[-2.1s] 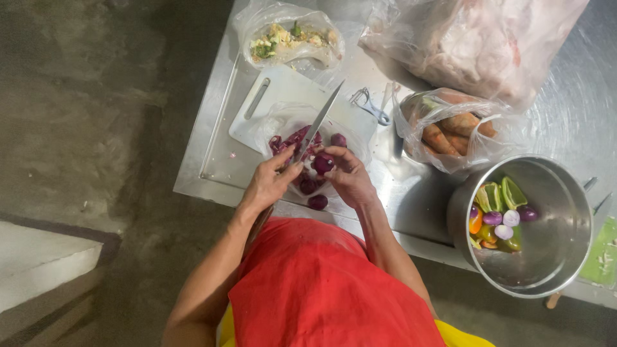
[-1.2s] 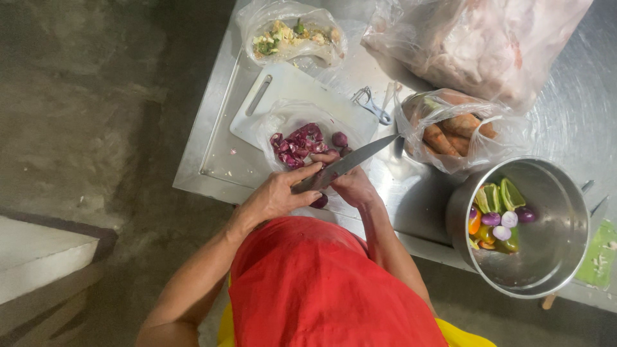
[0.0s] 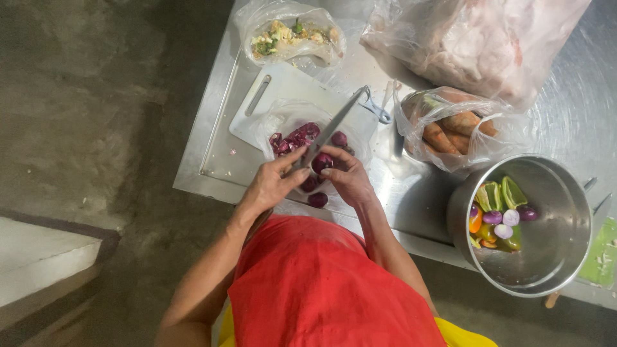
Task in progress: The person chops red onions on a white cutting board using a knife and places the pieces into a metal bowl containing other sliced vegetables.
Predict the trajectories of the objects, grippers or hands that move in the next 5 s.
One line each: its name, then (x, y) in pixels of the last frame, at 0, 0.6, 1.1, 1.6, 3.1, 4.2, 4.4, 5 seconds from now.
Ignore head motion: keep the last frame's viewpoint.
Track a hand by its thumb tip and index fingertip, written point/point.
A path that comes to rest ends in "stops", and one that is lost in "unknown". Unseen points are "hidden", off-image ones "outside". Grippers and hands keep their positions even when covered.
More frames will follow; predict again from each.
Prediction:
large kitchen knife: (315, 147) (315, 145) (330, 160) (316, 148) (310, 146) (313, 146) (310, 146) (328, 159)
left hand: (308, 175)/(304, 146) (305, 174)/(302, 148) (319, 186)/(312, 149) (308, 174)/(306, 148) (304, 172)/(299, 147) (306, 172)/(302, 146) (301, 171)/(299, 151) (313, 185)/(311, 158)

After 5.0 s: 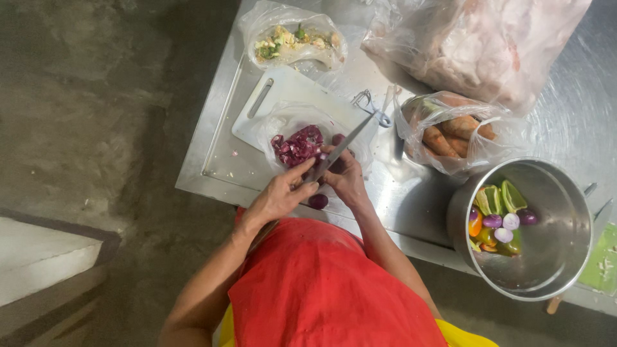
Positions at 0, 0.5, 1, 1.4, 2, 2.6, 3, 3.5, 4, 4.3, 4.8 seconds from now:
large kitchen knife: (328, 162) (292, 149) (311, 159) (320, 158) (328, 165) (327, 171) (284, 141) (302, 148) (312, 156) (330, 168) (329, 163)
small red onion: (326, 163) (325, 157) (330, 155) (328, 156) (335, 159) (342, 166) (465, 170) (481, 207) stops
left hand: (313, 188)/(311, 161) (284, 162)/(297, 148) (303, 176)/(296, 184) (310, 178)/(306, 181) (311, 185)/(308, 185) (319, 186)/(310, 193) (285, 164)/(292, 167) (301, 171)/(296, 141) (308, 182)/(301, 150) (321, 198)/(308, 156) (325, 188)/(312, 155)
right hand: (317, 174)/(323, 151) (326, 165)/(326, 145) (345, 154)/(324, 145) (342, 154)/(321, 144) (322, 159)/(324, 151) (336, 167)/(325, 155) (462, 179)/(477, 160) (336, 165)/(330, 146) (331, 161)/(326, 146) (329, 170)/(324, 154) (324, 172)/(325, 157)

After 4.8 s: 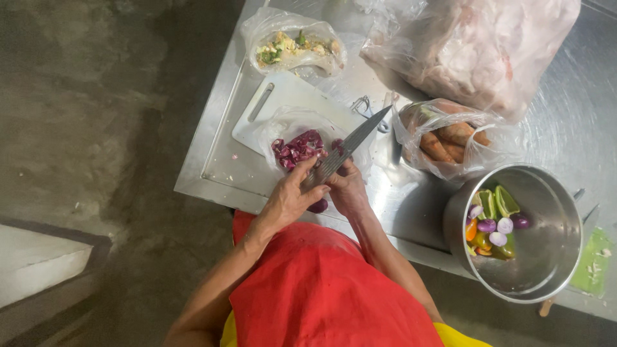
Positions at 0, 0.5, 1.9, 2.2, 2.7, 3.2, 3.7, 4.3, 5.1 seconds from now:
large kitchen knife: (331, 164) (306, 146) (310, 148) (330, 163) (331, 167) (320, 150) (333, 166) stops
left hand: (326, 189)/(314, 156) (301, 164)/(303, 154) (304, 173)/(304, 154) (322, 187)/(321, 160) (323, 191)/(315, 158) (314, 176)/(308, 153) (326, 190)/(317, 155) stops

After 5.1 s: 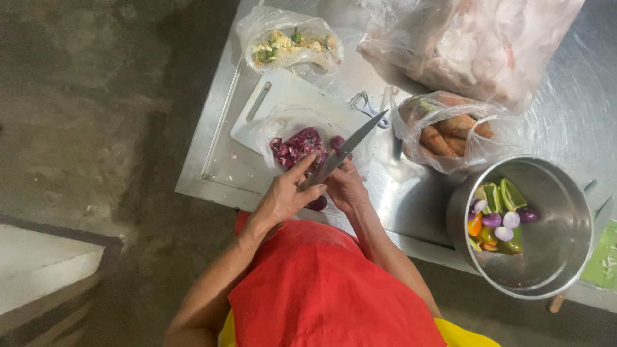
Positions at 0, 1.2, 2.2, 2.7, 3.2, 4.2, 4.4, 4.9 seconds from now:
large kitchen knife: (330, 164) (320, 160) (313, 152) (323, 159) (327, 166) (322, 163) (303, 148) (314, 153)
left hand: (320, 190)/(311, 156) (314, 185)/(308, 154) (307, 176)/(304, 151) (317, 183)/(312, 153) (314, 192)/(307, 155) (313, 186)/(310, 158) (297, 172)/(294, 149) (306, 177)/(304, 151)

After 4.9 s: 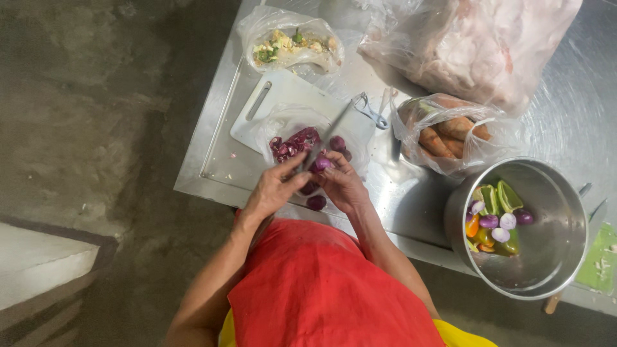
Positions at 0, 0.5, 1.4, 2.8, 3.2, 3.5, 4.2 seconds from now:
large kitchen knife: (315, 152) (329, 168) (331, 168) (318, 155) (313, 151) (329, 167) (313, 149)
left hand: (308, 176)/(305, 151) (317, 193)/(309, 157) (319, 194)/(316, 157) (307, 179)/(314, 159) (305, 175)/(303, 151) (314, 194)/(309, 154) (306, 175)/(302, 149)

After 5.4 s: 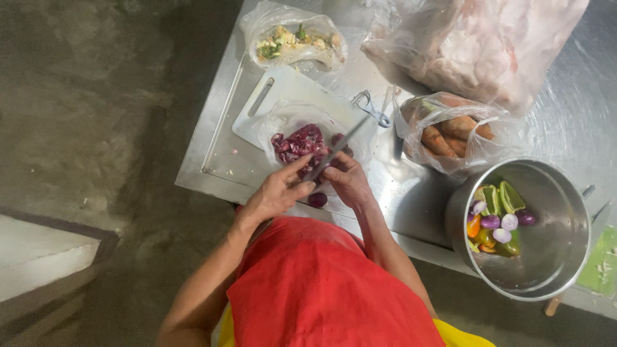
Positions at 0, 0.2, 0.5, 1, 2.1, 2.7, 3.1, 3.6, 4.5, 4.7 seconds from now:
large kitchen knife: (324, 163) (328, 164) (304, 160) (324, 164) (299, 148) (327, 165) (313, 154) (323, 160) stops
left hand: (310, 187)/(311, 156) (314, 191)/(309, 158) (301, 170)/(308, 160) (314, 189)/(304, 156) (296, 161)/(297, 154) (314, 189)/(311, 155) (302, 176)/(309, 157) (312, 186)/(314, 155) (311, 185)/(309, 153) (311, 185)/(311, 160)

